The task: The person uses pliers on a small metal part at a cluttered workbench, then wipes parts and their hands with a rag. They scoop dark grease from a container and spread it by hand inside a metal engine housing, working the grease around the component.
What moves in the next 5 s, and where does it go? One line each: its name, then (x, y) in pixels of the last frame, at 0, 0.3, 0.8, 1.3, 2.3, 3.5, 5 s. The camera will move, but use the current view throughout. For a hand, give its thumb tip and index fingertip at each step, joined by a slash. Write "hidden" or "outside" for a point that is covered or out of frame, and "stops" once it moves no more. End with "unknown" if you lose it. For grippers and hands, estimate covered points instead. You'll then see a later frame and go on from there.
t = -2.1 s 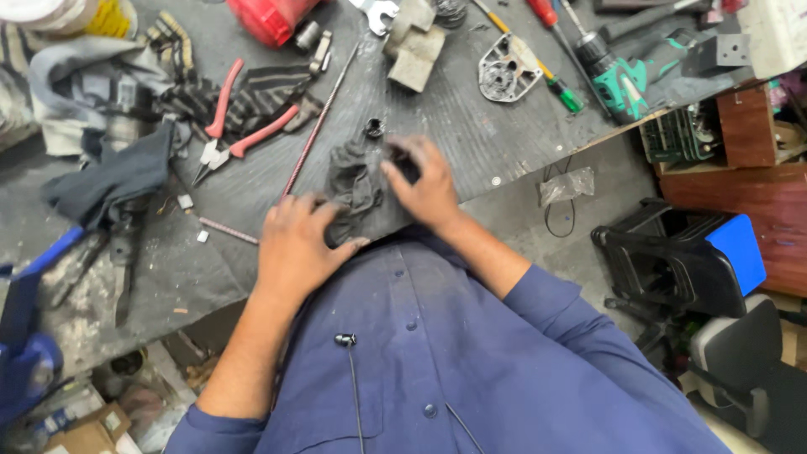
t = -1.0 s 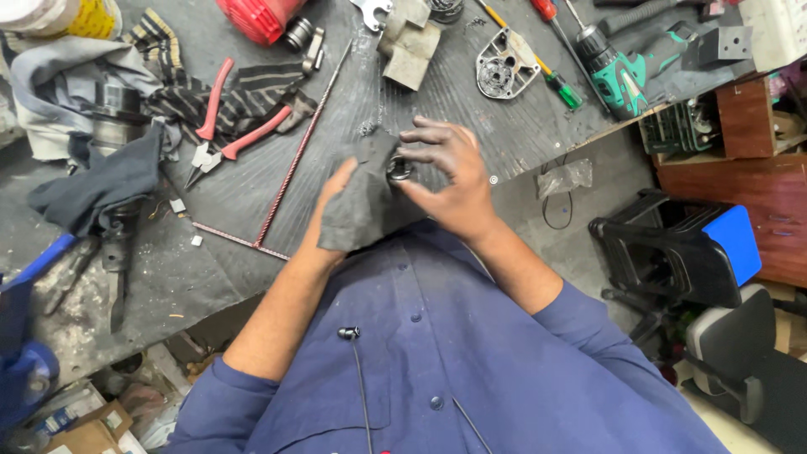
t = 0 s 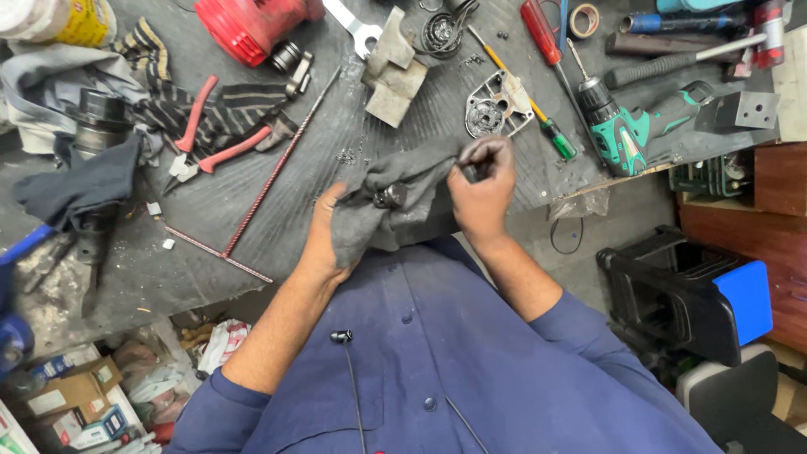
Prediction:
dark grey rag: (391, 195) (411, 174) (426, 212) (427, 218) (418, 197) (411, 212) (380, 208)
small grooved metal piston: (390, 195) (409, 188) hidden hidden hidden (443, 191) (382, 180)
left hand: (384, 201)/(384, 175) (402, 202)/(401, 173) (430, 216)/(425, 205) (414, 220)/(410, 200) (411, 212)/(400, 184) (404, 211)/(408, 200) (368, 189)/(372, 178)
right hand: (448, 164)/(461, 159) (451, 177)/(447, 149) (450, 221)/(455, 195) (447, 224)/(445, 217) (431, 203)/(427, 185) (456, 180)/(438, 167) (402, 192)/(399, 186)

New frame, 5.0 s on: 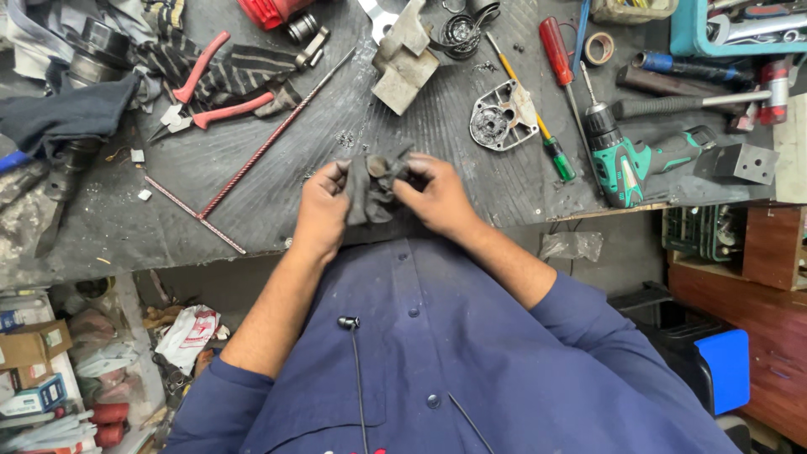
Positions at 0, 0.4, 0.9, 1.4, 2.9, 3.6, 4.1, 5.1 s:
dark grey rag: (369, 192) (327, 124) (308, 134) (321, 181) (462, 192) stops
small grooved metal piston: (377, 168) (325, 87) (353, 33) stops
ribbed metal cover plate: (503, 117) (503, 117) (503, 117) (503, 117) (507, 140) (512, 178) (477, 174) (619, 163)
round grease container: hidden hidden hidden hidden hidden hidden outside (522, 119)
left hand: (362, 174)/(368, 164) (315, 106)/(329, 97) (295, 151)/(307, 132) (289, 168)/(310, 168) (421, 158)/(433, 124) unknown
right hand: (395, 183)/(394, 178) (359, 129)/(357, 129) (383, 153)/(387, 128) (446, 177)/(454, 145) (519, 178)/(511, 93) (502, 210)/(538, 142) (478, 209)/(507, 129) (704, 144)/(627, 100)

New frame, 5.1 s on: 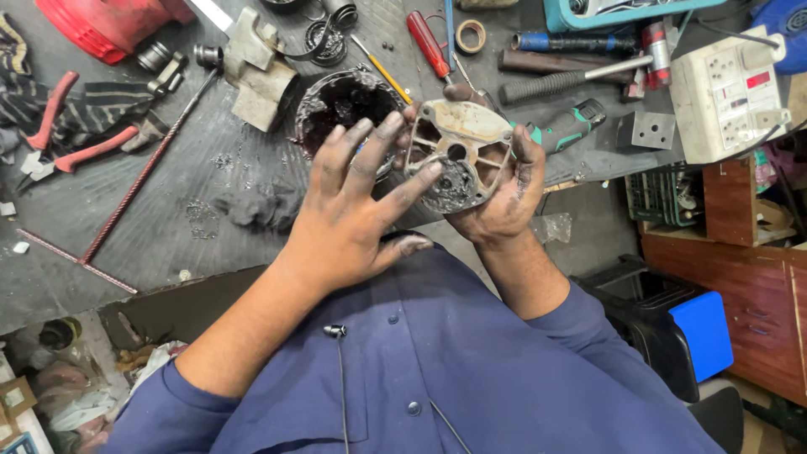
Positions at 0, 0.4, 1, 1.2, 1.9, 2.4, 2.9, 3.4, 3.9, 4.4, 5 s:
ribbed metal cover plate: (459, 154) (478, 147) (474, 152) (472, 162) (468, 217) (430, 165) (434, 164) (434, 167) (441, 157) (439, 175) (423, 186)
left hand: (429, 244)/(436, 169) (448, 237)/(440, 164) (453, 252)/(428, 187) (448, 259)/(431, 194) (356, 216)/(413, 216) (342, 183)/(319, 165) (346, 228)/(344, 160) (318, 222)/(324, 169) (354, 246)/(338, 177) (440, 270)/(425, 186) (428, 275)/(422, 195)
right hand: (529, 124)/(453, 89) (552, 136)/(489, 99) (540, 150)/(486, 107) (531, 178)/(488, 121) (468, 286)/(494, 201) (465, 187)/(428, 119) (469, 186)/(431, 120) (475, 188)/(433, 123) (499, 154)/(447, 104) (509, 168)/(446, 121) (499, 170)/(423, 130)

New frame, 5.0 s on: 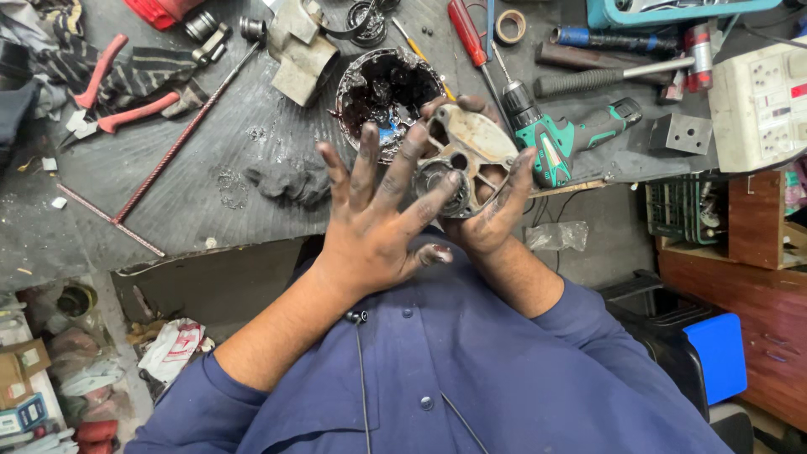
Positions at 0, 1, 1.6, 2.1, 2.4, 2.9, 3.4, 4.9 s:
ribbed metal cover plate: (464, 159) (450, 150) (427, 153) (421, 155) (427, 142) (461, 115) (426, 145) outside
round grease container: (390, 105) (390, 105) (358, 128) (353, 117) (353, 117) (353, 117) (353, 117) (359, 127)
left hand: (457, 252)/(457, 173) (367, 194)/(363, 120) (335, 213)/(347, 189) (300, 204)/(319, 159) (334, 204)/(320, 156) (318, 189)/(311, 175) (318, 218)/(296, 150) outside
right hand: (541, 149)/(464, 107) (501, 141)/(441, 99) (473, 155)/(416, 103) (471, 145)/(409, 101) (477, 130)/(416, 86) (532, 81)/(429, 105) (417, 169)/(463, 76) (359, 203)/(433, 104)

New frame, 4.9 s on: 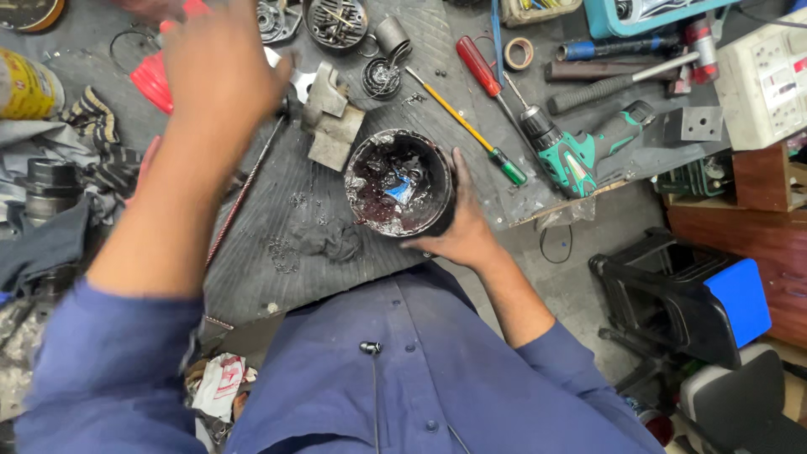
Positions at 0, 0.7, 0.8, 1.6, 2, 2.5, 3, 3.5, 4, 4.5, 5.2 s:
round grease container: (398, 184) (401, 180) (401, 180) (431, 163) (458, 145) (468, 132) stops
dark round metal gear hub: (381, 78) (381, 78) (381, 78) (381, 78) (381, 78) (381, 78) (381, 78) (416, 142) (466, 231) (494, 222) (534, 166)
beige metal engine housing: (332, 119) (332, 119) (332, 119) (332, 119) (332, 119) (324, 127) (324, 144) (325, 162) stops
left hand: (286, 56)/(243, 12) (368, 266)/(320, 192) (349, 260)/(324, 192) (313, 219)/(300, 181) (355, 143)/(284, 83) (338, 171)/(280, 93) (385, 109)/(359, 31) (376, 61)/outside (466, 275)/(479, 170) (485, 303)/(493, 206) (531, 262)/(526, 173)
right hand: (405, 247)/(463, 149) (390, 218)/(422, 158) (390, 219)/(423, 158) (404, 199)/(433, 162) (417, 176)/(472, 146) (428, 169)/(506, 149) (440, 182)/(506, 150) (502, 210)/(563, 179) (509, 249)/(461, 192) (531, 247)/(481, 183) (517, 206)/(570, 136)

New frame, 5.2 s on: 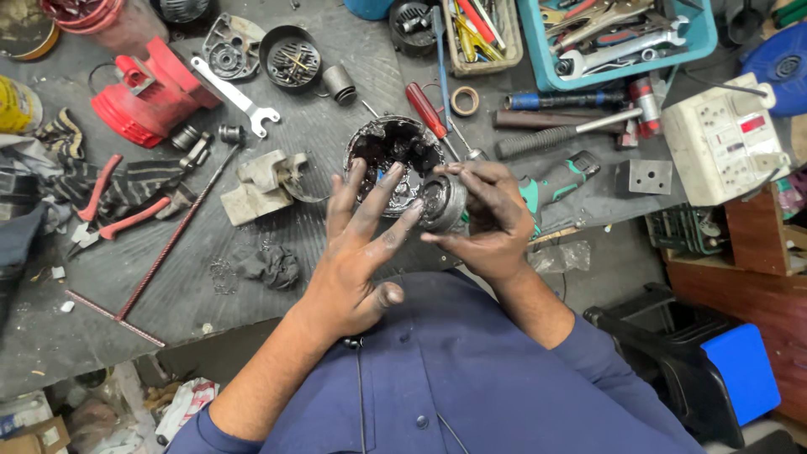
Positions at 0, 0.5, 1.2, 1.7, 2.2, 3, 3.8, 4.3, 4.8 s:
dark round metal gear hub: (441, 203) (443, 208) (454, 183) (436, 183) (446, 198) (430, 206) (428, 215) (432, 206) (445, 199)
left hand: (405, 295)/(423, 209) (401, 291)/(425, 194) (382, 239)/(370, 165) (326, 236)/(360, 193) (390, 271)/(399, 208) (408, 286)/(414, 229) (378, 179)/(328, 111) (350, 247)/(351, 199) (340, 196)/(349, 187)
right hand: (423, 241)/(463, 175) (420, 244)/(460, 183) (440, 220)/(471, 151) (426, 215)/(450, 157) (453, 230)/(452, 165) (419, 243)/(443, 174) (411, 244)/(433, 185) (425, 238)/(444, 177) (445, 235)/(463, 167)

